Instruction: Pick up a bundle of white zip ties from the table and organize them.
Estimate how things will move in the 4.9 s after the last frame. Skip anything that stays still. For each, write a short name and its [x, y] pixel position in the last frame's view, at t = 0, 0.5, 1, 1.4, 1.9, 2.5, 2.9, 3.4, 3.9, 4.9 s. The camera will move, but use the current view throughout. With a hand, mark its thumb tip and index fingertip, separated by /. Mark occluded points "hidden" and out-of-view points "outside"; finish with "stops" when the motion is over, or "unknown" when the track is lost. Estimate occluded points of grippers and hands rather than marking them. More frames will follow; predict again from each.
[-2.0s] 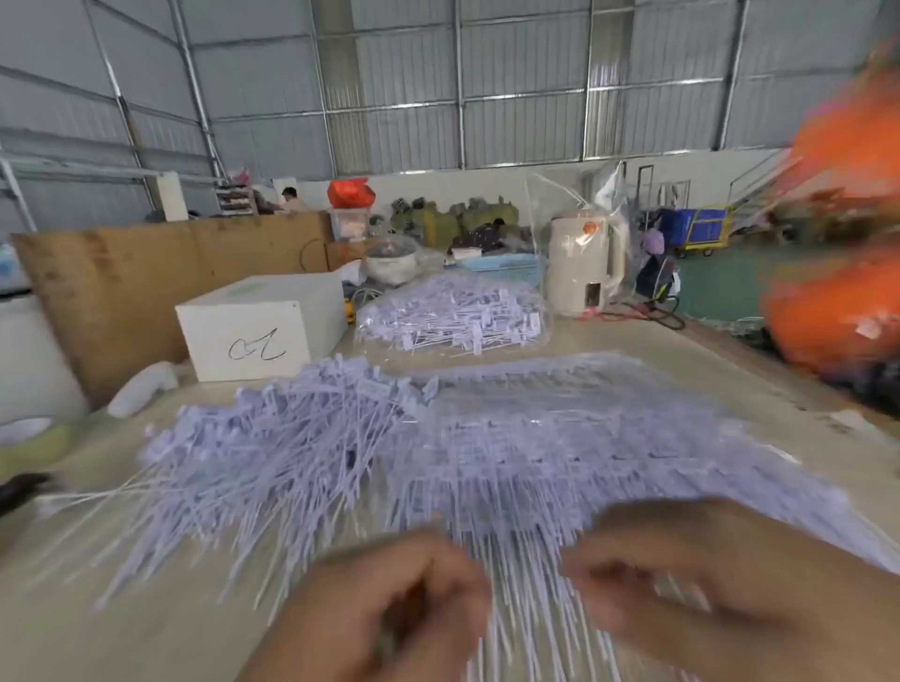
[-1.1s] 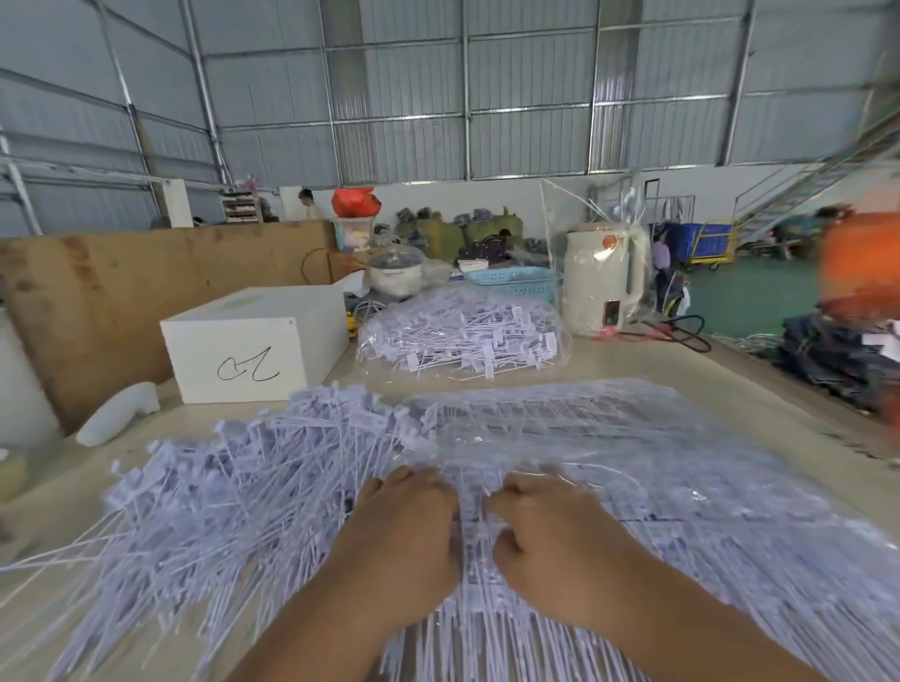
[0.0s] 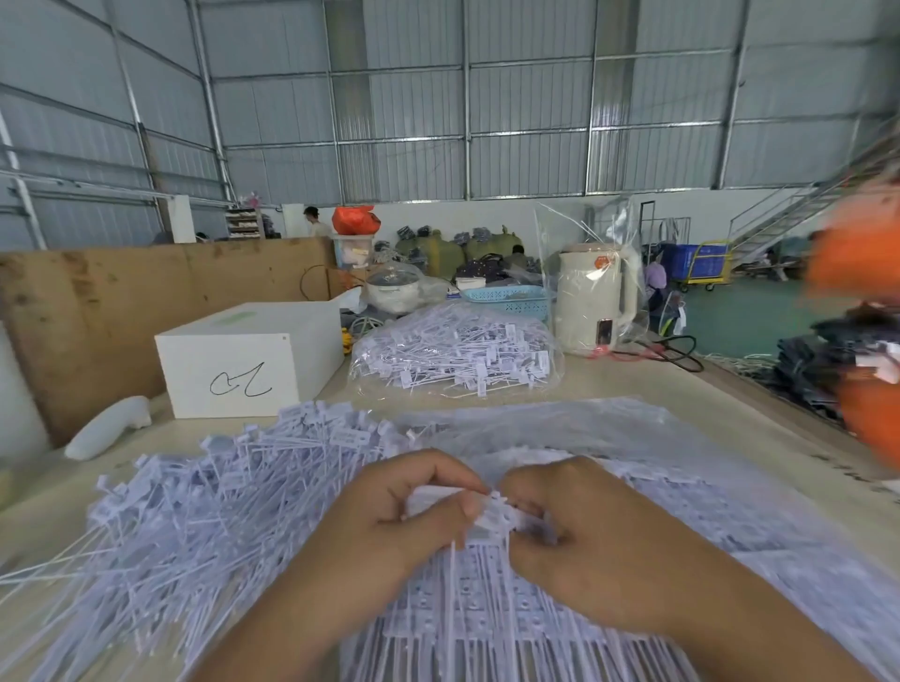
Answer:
bundle of white zip ties: [475, 541] [472, 525] [476, 534] [460, 504] [478, 557] [480, 530] [468, 523] [452, 507] [479, 544] [471, 540]
left hand: [486, 509]/[493, 503] [483, 476]/[481, 470] [454, 453]/[477, 486] [365, 420]/[399, 429] [498, 505]/[498, 529] [453, 476]/[487, 461] [452, 457]/[464, 467] [443, 432]/[446, 440] [487, 488]/[497, 487] [481, 483]/[495, 472]
right hand: [510, 530]/[541, 538] [472, 512]/[481, 518] [470, 502]/[515, 536] [479, 466]/[487, 495] [457, 537]/[454, 477] [497, 515]/[535, 533] [487, 494]/[517, 530] [494, 484]/[513, 452] [470, 540]/[489, 479] [465, 529]/[464, 458]

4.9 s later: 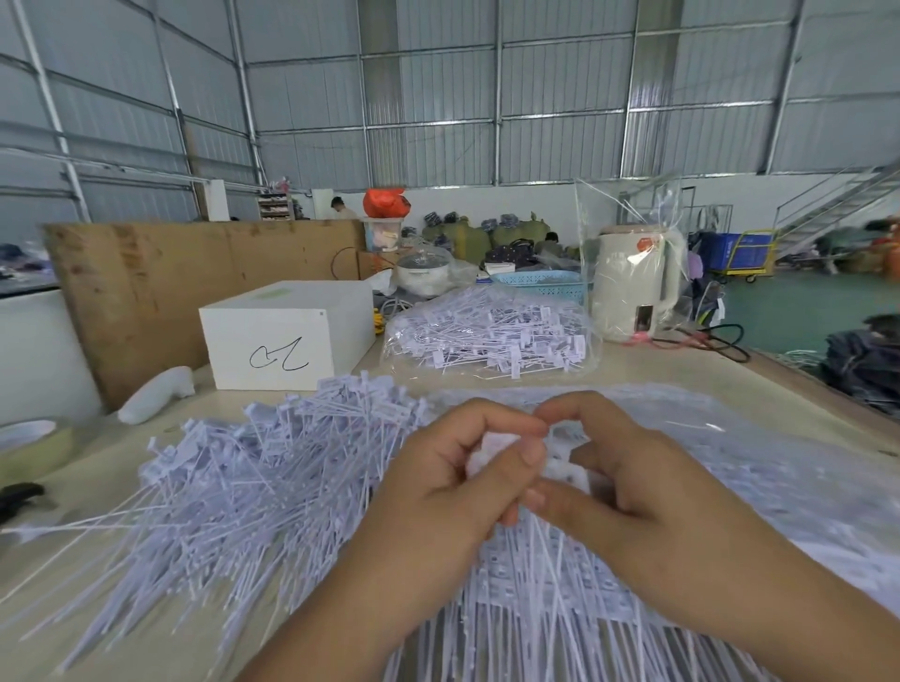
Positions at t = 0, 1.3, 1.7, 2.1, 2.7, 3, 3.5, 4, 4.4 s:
bundle of white zip ties: [532, 509] [518, 471] [554, 509] [542, 510] [534, 496] [495, 478] [473, 467] [473, 462] [462, 456]
left hand: [544, 451]/[556, 441] [487, 406]/[497, 410] [528, 447]/[572, 437] [534, 456]/[561, 453] [601, 510]/[604, 492] [568, 469]/[557, 455] [496, 432]/[515, 420] [516, 419]/[500, 472] [538, 424]/[472, 493]
right hand: [528, 496]/[521, 427] [629, 376]/[647, 418] [534, 492]/[536, 373] [516, 496]/[494, 461] [533, 488]/[500, 474] [489, 526]/[499, 383] [519, 492]/[543, 506] [503, 484]/[503, 517] [510, 461]/[543, 498]

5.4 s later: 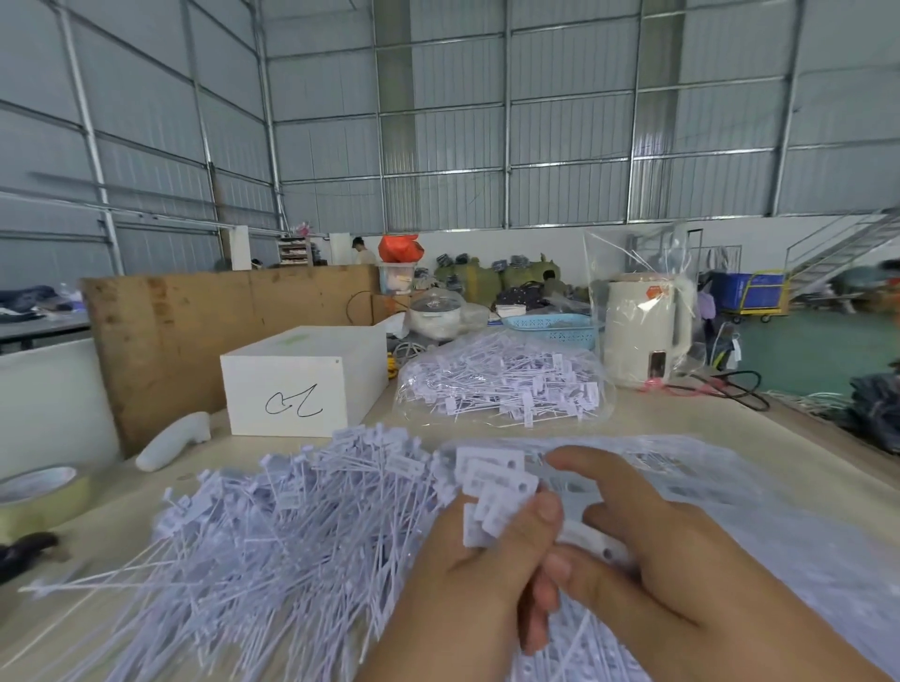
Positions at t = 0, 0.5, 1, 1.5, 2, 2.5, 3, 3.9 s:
bundle of white zip ties: hidden hidden [528, 544] [488, 528] [489, 537] [506, 542] [493, 540] [491, 548]

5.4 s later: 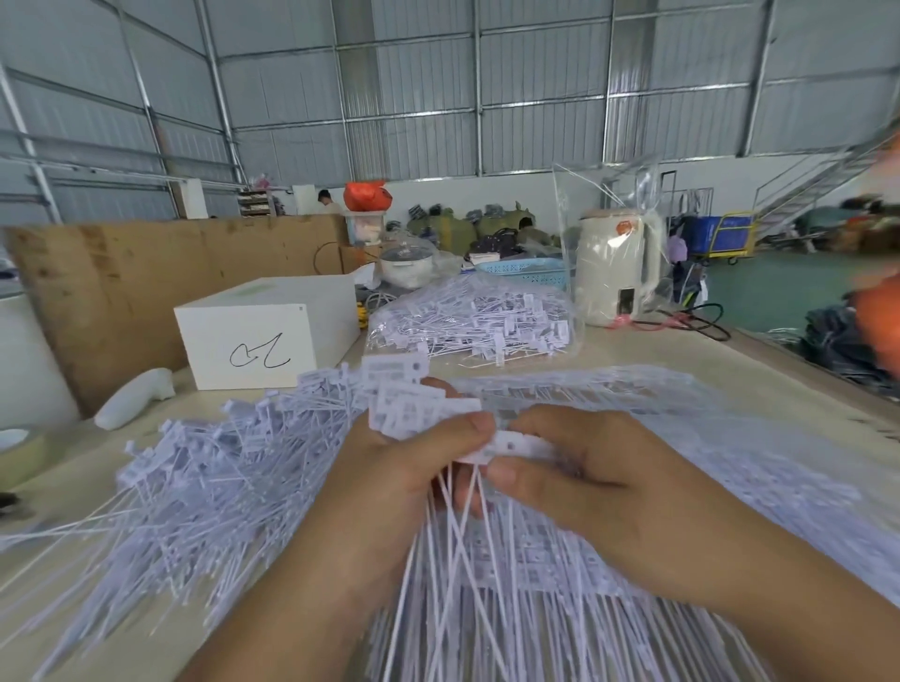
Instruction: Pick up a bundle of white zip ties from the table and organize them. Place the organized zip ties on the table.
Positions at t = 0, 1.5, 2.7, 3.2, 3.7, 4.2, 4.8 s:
bundle of white zip ties: [447, 457] [444, 443] [483, 395] [334, 361] [353, 436] hidden hidden
strip of white zip ties: hidden hidden hidden hidden hidden [468, 488] [494, 496]
left hand: [521, 445]/[501, 419] [509, 446]/[518, 413] [521, 425]/[498, 408] [362, 358]/[381, 396] [338, 434]/[319, 419] [413, 429]/[377, 378] [485, 469]/[485, 429]
right hand: [482, 472]/[482, 472] [483, 432]/[494, 386] [496, 445]/[482, 474] [464, 479]/[453, 489] [481, 510]/[482, 471] [477, 492]/[474, 436] [484, 490]/[494, 461]

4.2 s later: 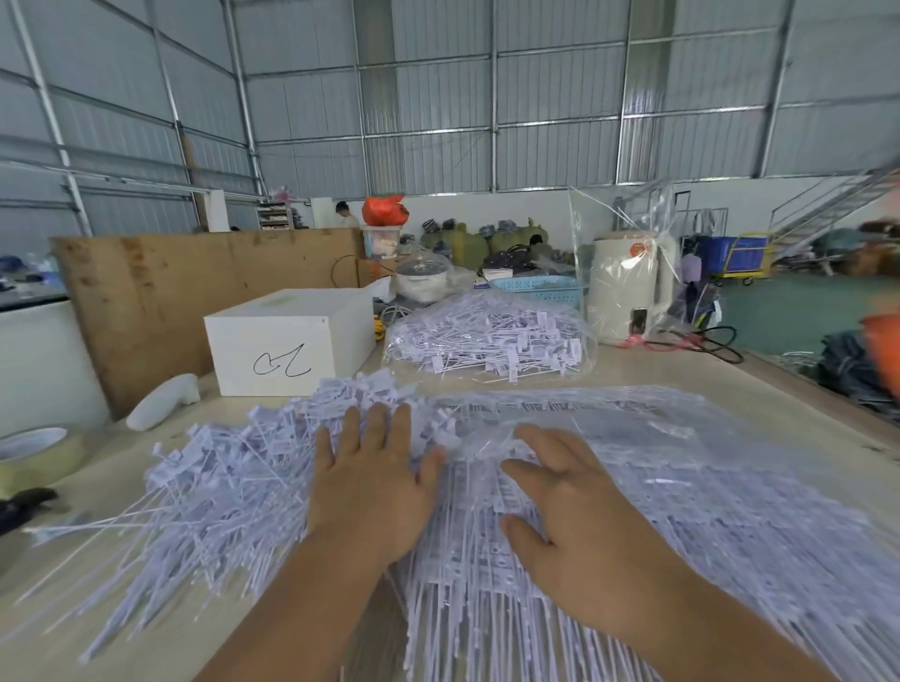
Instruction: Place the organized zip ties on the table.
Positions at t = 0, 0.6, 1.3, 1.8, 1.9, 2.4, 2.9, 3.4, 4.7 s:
strip of white zip ties: [485, 499] [510, 508] [518, 467] [516, 484] [527, 487] [502, 447] [483, 465] [518, 484] [523, 482]
left hand: [433, 441]/[399, 391] [502, 482]/[501, 444] [463, 395]/[494, 415] [438, 385]/[506, 417] [516, 426]/[527, 447] [334, 349]/[332, 373] [476, 407]/[477, 426] [506, 398]/[528, 433] [499, 403]/[538, 448]
right hand: [494, 504]/[491, 450] [499, 502]/[509, 475] [524, 443]/[545, 435] [534, 465]/[578, 471] [535, 471]/[585, 481] [566, 424]/[567, 423] [543, 437]/[517, 374] [533, 472]/[571, 506] [518, 451]/[518, 467]

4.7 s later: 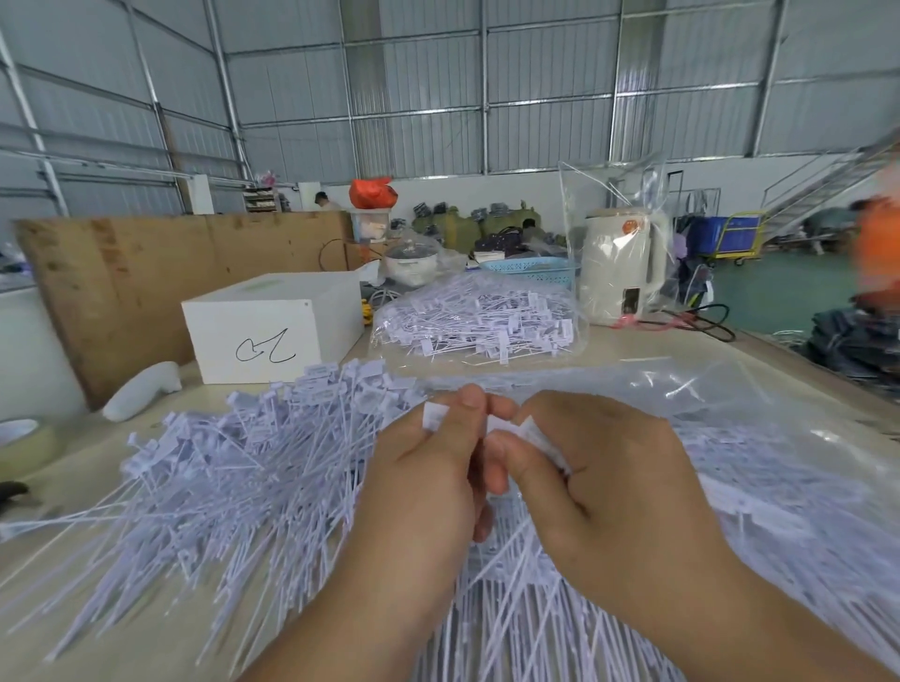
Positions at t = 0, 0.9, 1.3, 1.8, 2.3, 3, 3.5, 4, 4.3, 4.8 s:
strip of white zip ties: [506, 464] [524, 469] [521, 470] [499, 465] [502, 473] [524, 484] [500, 472] [493, 455] [494, 470] [484, 476]
left hand: [481, 382]/[523, 428] [509, 398]/[550, 419] [509, 416]/[536, 424] [483, 398]/[506, 409] [496, 394]/[524, 413] [587, 470]/[594, 433] [528, 415]/[507, 426] [409, 364]/[418, 385] [489, 387]/[511, 423] [513, 423]/[486, 415]
right hand: [500, 432]/[501, 449] [499, 427]/[539, 427] [497, 435]/[541, 441] [530, 444]/[523, 473] [517, 410]/[508, 426] unknown

